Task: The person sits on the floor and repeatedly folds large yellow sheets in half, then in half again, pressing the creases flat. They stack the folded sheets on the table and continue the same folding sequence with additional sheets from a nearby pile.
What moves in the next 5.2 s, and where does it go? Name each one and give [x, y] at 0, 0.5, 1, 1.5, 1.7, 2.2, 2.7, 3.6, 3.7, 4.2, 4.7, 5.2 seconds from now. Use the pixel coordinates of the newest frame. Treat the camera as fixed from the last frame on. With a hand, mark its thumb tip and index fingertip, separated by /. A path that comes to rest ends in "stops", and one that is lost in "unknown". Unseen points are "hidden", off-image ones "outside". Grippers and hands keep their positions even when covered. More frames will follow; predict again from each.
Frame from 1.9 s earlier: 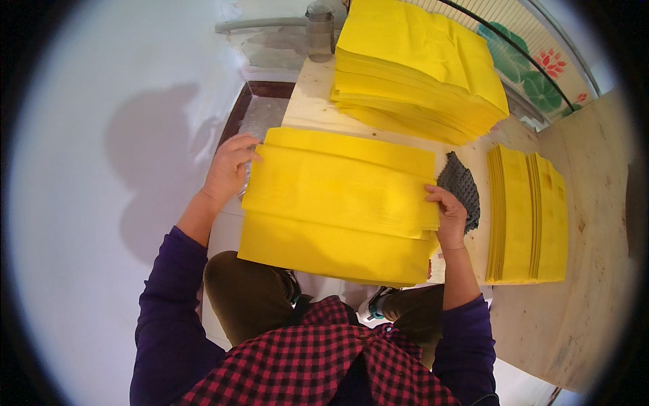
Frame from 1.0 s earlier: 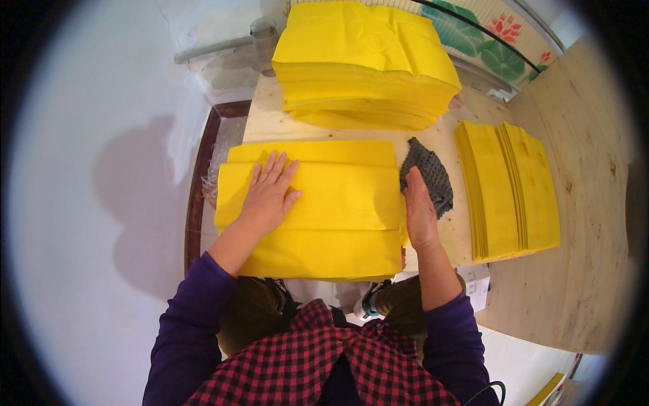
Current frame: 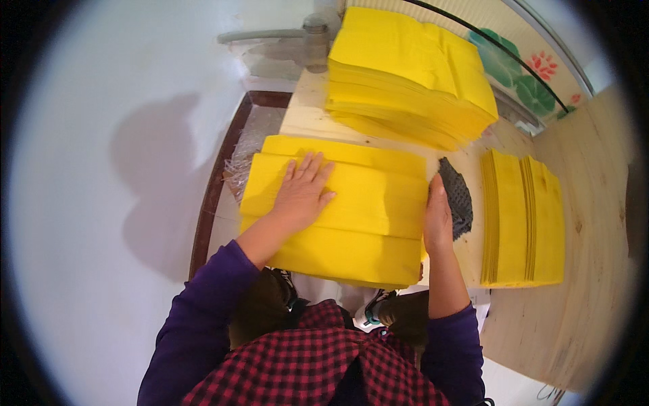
folded yellow paper bundle: [337, 197] [328, 196] [330, 190] [334, 193] [337, 194] [335, 196] [334, 196] [378, 251] [381, 260] [463, 258] [511, 221] [509, 224]
left hand: [331, 194]/[328, 163] [334, 195]/[331, 165] [329, 195]/[325, 164] [297, 181]/[274, 155] [284, 177]/[263, 152] [323, 179]/[310, 151] [245, 176]/[229, 154] [310, 228]/[334, 219] [313, 227]/[336, 216] [444, 211]/[445, 201] [500, 169]/[500, 169] [497, 166]/[496, 162]
right hand: [436, 187]/[430, 176] [394, 194]/[410, 167] [321, 192]/[343, 162] unknown

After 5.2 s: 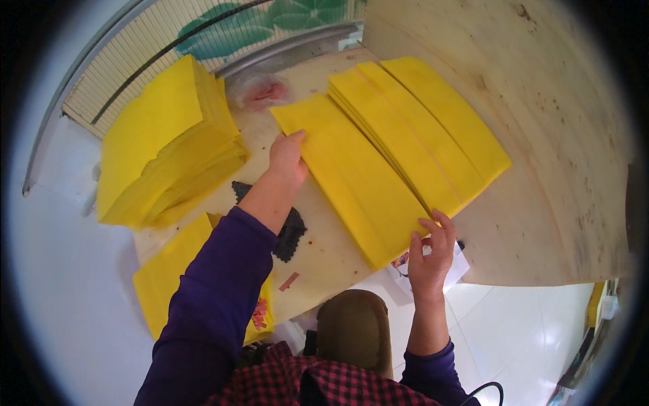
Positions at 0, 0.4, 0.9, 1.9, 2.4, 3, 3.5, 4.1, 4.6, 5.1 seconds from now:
folded yellow paper bundle: [353, 178] [354, 177] [353, 179] [353, 177] [356, 175] [356, 156] stops
single yellow paper sheet: [177, 269] [177, 269] [177, 269] [177, 269] [177, 269] [177, 269] [177, 269] [194, 290] stops
left hand: [300, 128]/[303, 121] [289, 131]/[274, 120] [293, 132]/[284, 127] [294, 138]/[285, 137] [306, 138]/[294, 136] [206, 302]/[198, 278] [262, 333]/[247, 314] [262, 327]/[248, 313] [258, 323]/[248, 309] [254, 320]/[247, 308]
right hand: [417, 235]/[422, 222] [414, 258]/[420, 250] [379, 277]/[395, 275] [376, 291]/[391, 290] [369, 307]/[380, 304] [318, 324]/[324, 319] [277, 327]/[278, 317] [295, 331]/[297, 328] [300, 333]/[301, 331] [299, 338]/[301, 333]

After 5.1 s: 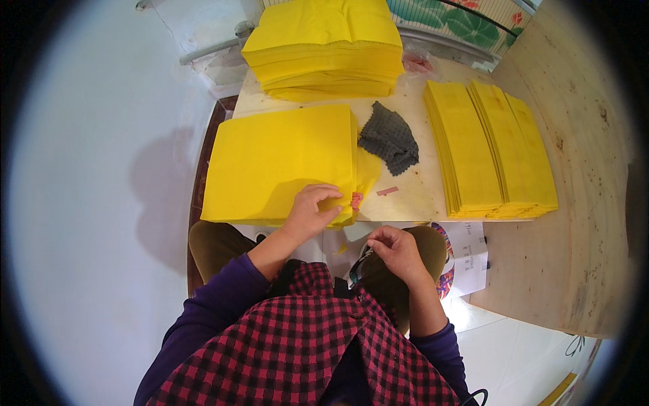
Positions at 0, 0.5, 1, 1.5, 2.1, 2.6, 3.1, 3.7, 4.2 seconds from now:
single yellow paper sheet: [281, 162] [282, 162] [278, 158] [284, 152] [280, 89] outside outside [320, 25] [327, 24]
left hand: [338, 208]/[338, 196] [325, 190]/[324, 186] [316, 196]/[317, 189] [210, 206]/[242, 193] [168, 130]/[171, 118] [171, 14]/[177, 4] [238, 31]/[237, 30] [256, 46]/[255, 46] [256, 123]/[257, 115]
right hand: [369, 243]/[371, 241] [366, 231]/[367, 233] [328, 162]/[328, 171] [336, 129]/[329, 126] outside outside [399, 4]/[397, 10] [402, 24]/[402, 30] [435, 118]/[431, 118]

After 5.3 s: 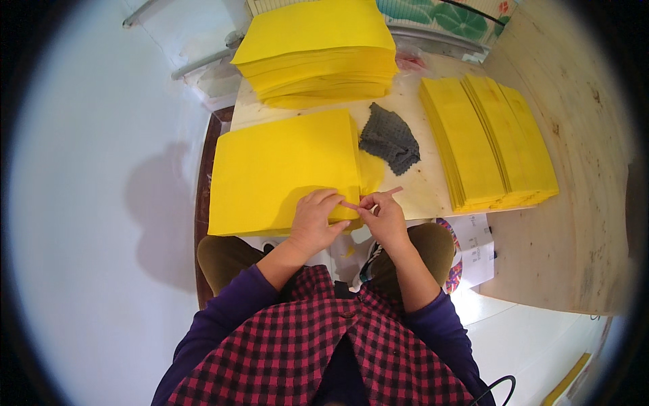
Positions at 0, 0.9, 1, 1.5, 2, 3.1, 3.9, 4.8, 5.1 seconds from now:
small pink paper strip: [351, 206] [385, 200] [385, 200] [388, 195] [390, 192] hidden hidden hidden hidden
left hand: [345, 224]/[342, 197] [351, 220]/[348, 196] [349, 216]/[347, 196] [337, 200]/[334, 192] [334, 197]/[333, 189] [312, 225]/[310, 204] [243, 219]/[241, 206] [232, 170]/[233, 160] [238, 171]/[240, 162]
right hand: [361, 209]/[365, 206] [387, 205]/[389, 204] [387, 206]/[389, 204] [391, 199]/[391, 198] [397, 199]/[392, 192] [363, 205]/[357, 199] [368, 203]/[358, 201] [339, 158]/[340, 145] [336, 153]/[335, 141]

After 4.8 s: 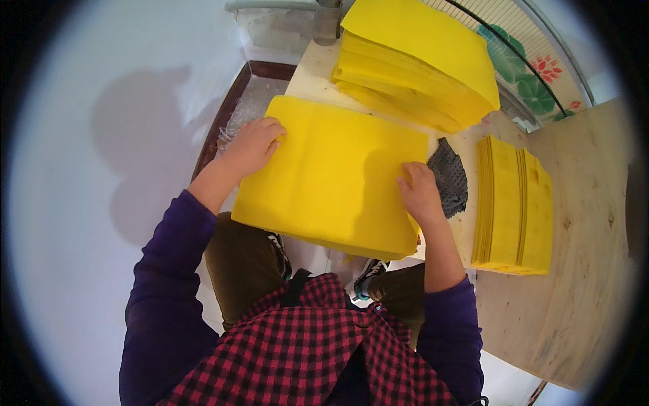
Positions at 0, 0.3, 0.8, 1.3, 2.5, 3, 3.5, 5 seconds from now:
left hand: [276, 145]/[281, 134] [283, 149]/[290, 140] [286, 155]/[292, 142] [282, 152]/[290, 140] [257, 163]/[266, 156] [244, 167]/[253, 160] [256, 173]/[266, 167] [249, 190]/[252, 184]
right hand: [400, 180]/[403, 167] [399, 175]/[401, 161] [405, 176]/[404, 162] [403, 186]/[403, 172] [399, 200]/[399, 182] [392, 212]/[393, 195] [397, 199]/[397, 185] [420, 227]/[424, 213]

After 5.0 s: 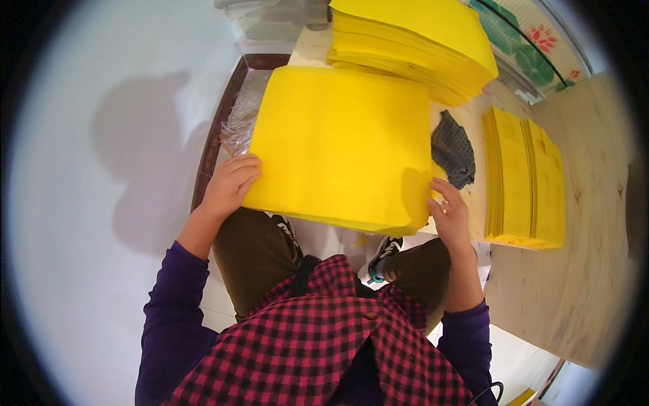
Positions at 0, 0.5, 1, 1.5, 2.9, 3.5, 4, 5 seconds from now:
bunch of unfolded yellow sheets: [343, 145] [344, 146] [344, 145] [344, 148] [364, 149] [374, 149] stops
left hand: [254, 176]/[256, 170] [252, 178]/[256, 172] [251, 177]/[256, 172] [249, 178]/[254, 173] [394, 227]/[407, 195] [391, 223]/[404, 192] stops
right hand: [429, 201]/[432, 186] [431, 200]/[432, 187] [429, 196]/[429, 190] [429, 197]/[430, 193] [425, 218]/[418, 205] [419, 210]/[411, 201] [418, 207]/[408, 195] [419, 212]/[413, 207]

